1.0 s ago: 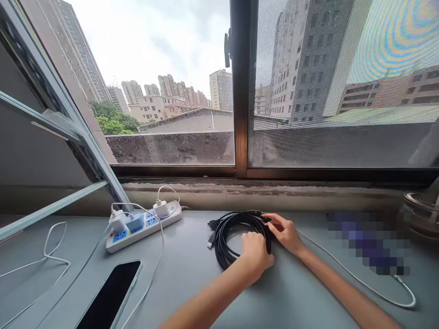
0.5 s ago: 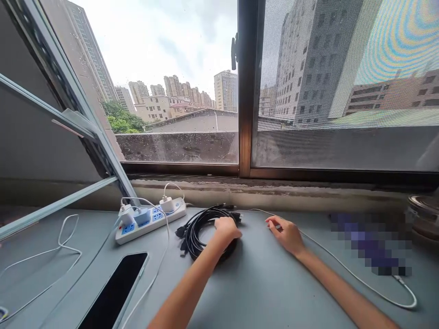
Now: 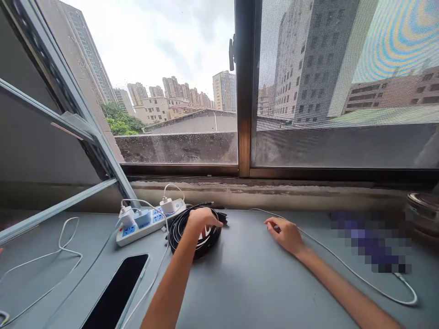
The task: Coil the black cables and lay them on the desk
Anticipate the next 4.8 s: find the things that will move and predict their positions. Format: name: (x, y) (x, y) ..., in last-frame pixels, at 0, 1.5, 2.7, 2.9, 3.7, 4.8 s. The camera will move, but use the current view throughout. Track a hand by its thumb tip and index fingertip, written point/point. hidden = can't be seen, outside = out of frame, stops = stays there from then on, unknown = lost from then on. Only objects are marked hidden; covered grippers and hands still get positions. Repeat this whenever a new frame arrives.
black HDMI cable: (195, 229) (194, 173) (219, 200) (219, 193) (222, 183) (271, 226)
left hand: (223, 224)/(212, 224) (184, 159)/(191, 166) (234, 178)/(222, 161) (235, 176)/(226, 161) (142, 172)/(138, 146) (219, 194)/(231, 220)
right hand: (269, 224)/(265, 226) (266, 223)/(265, 225) (273, 221)/(273, 229) (262, 215)/(249, 228) (359, 162)/(374, 189) (321, 203)/(296, 188)

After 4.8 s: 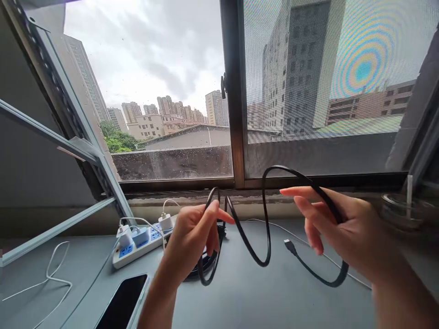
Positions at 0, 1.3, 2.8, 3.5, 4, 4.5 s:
black HDMI cable: (264, 227) (262, 240) (284, 221) (267, 214) (270, 200) (267, 202)
left hand: (220, 202)/(232, 225) (236, 195)/(237, 222) (263, 213)/(259, 242) (264, 214)/(265, 202) (263, 208)/(266, 230) (265, 216)/(272, 222)
right hand: (299, 204)/(282, 194) (260, 220)/(253, 197) (292, 196)/(280, 179) (283, 226)/(272, 197) (289, 193)/(287, 194) (284, 245)/(271, 216)

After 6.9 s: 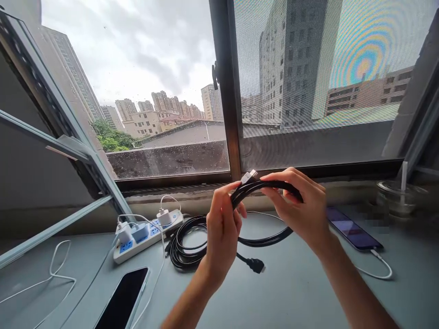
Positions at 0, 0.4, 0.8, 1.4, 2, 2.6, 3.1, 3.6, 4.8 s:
black HDMI cable: hidden (246, 221) (246, 228) (246, 223) (252, 221) (262, 245) (257, 248) stops
left hand: (232, 197)/(240, 186) (241, 194)/(240, 205) (236, 193)/(240, 182) (248, 196)/(248, 191) (238, 195)/(240, 207) (253, 233)/(246, 223) (236, 210)/(236, 212) (206, 206)/(207, 209) (214, 224)/(206, 233)
right hand: (261, 186)/(262, 186) (250, 194)/(250, 197) (258, 184)/(244, 191) (261, 183)/(263, 180) (270, 195)/(270, 183) (273, 237)/(274, 237) (272, 223)/(274, 220) (301, 209)/(304, 206) (297, 218)/(308, 222)

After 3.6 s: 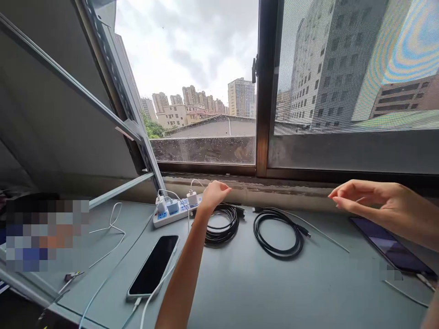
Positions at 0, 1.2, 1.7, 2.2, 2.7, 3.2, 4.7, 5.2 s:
black HDMI cable: (219, 223) (219, 223) (219, 222) (218, 221) (201, 174) (182, 164) (238, 169) (241, 181)
left hand: (231, 190)/(231, 193) (235, 209)/(227, 215) (239, 220)/(233, 220) (228, 198)/(224, 204) (190, 157)/(198, 164) (156, 151)/(172, 163) (136, 154)/(147, 166) (149, 155)/(155, 161)
right hand: (335, 203)/(336, 203) (332, 207)/(342, 215) stops

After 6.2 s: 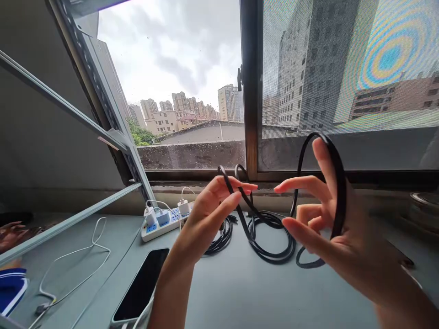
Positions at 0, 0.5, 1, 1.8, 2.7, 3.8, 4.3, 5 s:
black HDMI cable: (281, 210) (265, 220) (277, 229) (276, 220) (301, 216) (267, 198) (266, 201) (267, 197)
left hand: (241, 190)/(244, 190) (264, 200)/(275, 195) (242, 207)/(241, 167) (244, 185)/(225, 224) unknown
right hand: (285, 222)/(312, 150) (258, 241)/(258, 182) (289, 203)/(286, 166) (284, 202)/(290, 167) (338, 228)/(352, 217) (276, 195)/(285, 159) (283, 186)/(276, 169) (270, 187)/(282, 161)

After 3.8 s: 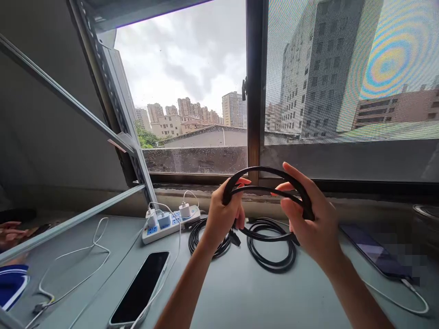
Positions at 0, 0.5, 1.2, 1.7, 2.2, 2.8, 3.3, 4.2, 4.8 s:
black HDMI cable: (268, 204) (267, 206) (268, 202) (255, 195) (260, 199) (264, 207) (274, 219) (276, 222) (283, 223)
left hand: (247, 186)/(250, 184) (229, 176)/(241, 207) (238, 177)/(224, 210) (220, 176)/(213, 211) (218, 175)/(218, 209) (238, 176)/(224, 208) (249, 183)/(239, 215) (254, 188)/(244, 221) (255, 185)/(258, 215)
right hand: (276, 201)/(286, 167) (284, 193)/(277, 176) (271, 193)/(283, 169) (279, 190)/(283, 180) (283, 195)/(277, 216) (273, 202)/(271, 178) (278, 202)/(270, 184) (282, 202)/(274, 192) (281, 195)/(275, 187)

